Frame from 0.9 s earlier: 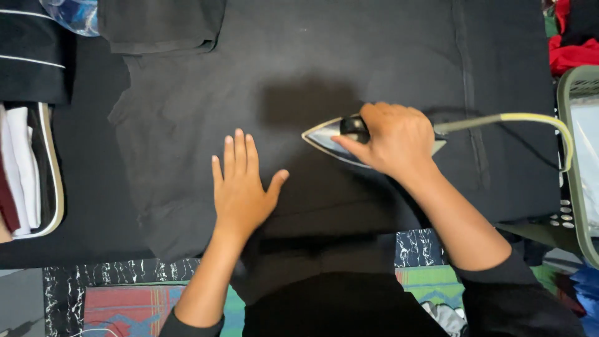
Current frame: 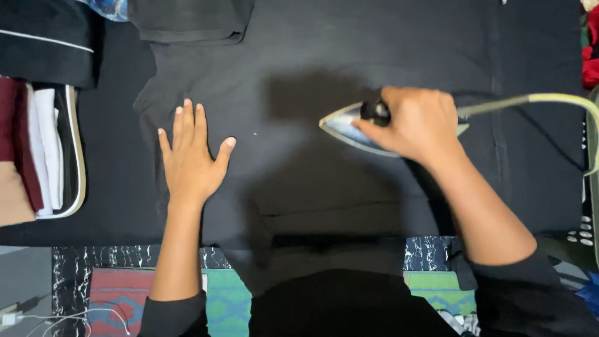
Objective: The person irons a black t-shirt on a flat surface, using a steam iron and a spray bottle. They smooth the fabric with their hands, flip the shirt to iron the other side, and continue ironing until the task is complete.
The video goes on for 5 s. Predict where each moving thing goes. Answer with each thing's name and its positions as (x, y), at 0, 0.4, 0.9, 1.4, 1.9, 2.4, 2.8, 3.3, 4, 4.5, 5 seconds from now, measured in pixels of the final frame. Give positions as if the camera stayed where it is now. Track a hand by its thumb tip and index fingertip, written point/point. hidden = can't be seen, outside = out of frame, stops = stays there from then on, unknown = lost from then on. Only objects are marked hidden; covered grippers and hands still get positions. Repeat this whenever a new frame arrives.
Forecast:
steam iron with black handle and yellow cord: (391, 125) (383, 147) (367, 170) (329, 170) (274, 141) (226, 121) (207, 113) (200, 107) (203, 122) (207, 135) (216, 129)
left hand: (231, 141)/(199, 109) (218, 148)/(187, 115) (208, 151)/(177, 119) (189, 160)/(155, 132) (177, 164)/(140, 147) (171, 165)/(145, 154) (169, 165)/(158, 174) (164, 169)/(162, 188) (164, 176)/(161, 193) (166, 185)/(153, 195) (163, 185)/(152, 177)
right hand: (358, 127)/(393, 115) (346, 151)/(382, 142) (330, 182)/(364, 172) (296, 191)/(322, 173) (239, 157)/(267, 137) (191, 127)/(215, 111) (170, 119)/(190, 102) (160, 111)/(180, 98) (170, 137)/(187, 115) (173, 154)/(188, 130) (180, 148)/(200, 121)

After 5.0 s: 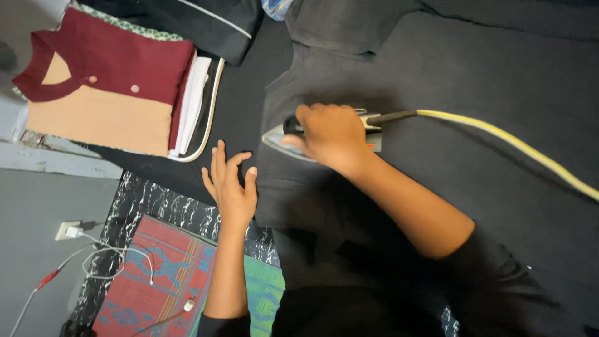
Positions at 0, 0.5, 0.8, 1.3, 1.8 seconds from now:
steam iron with black handle and yellow cord: (322, 136) (365, 169) (397, 174) (436, 148) (452, 220)
left hand: (254, 168)/(249, 158) (297, 141)/(290, 113) (305, 147)/(288, 114) (306, 146)/(288, 113) (341, 162)/(333, 124)
right hand: (286, 142)/(310, 124) (328, 177)/(353, 161) (363, 177)/(394, 167) (403, 143)/(434, 136) (412, 235)/(443, 224)

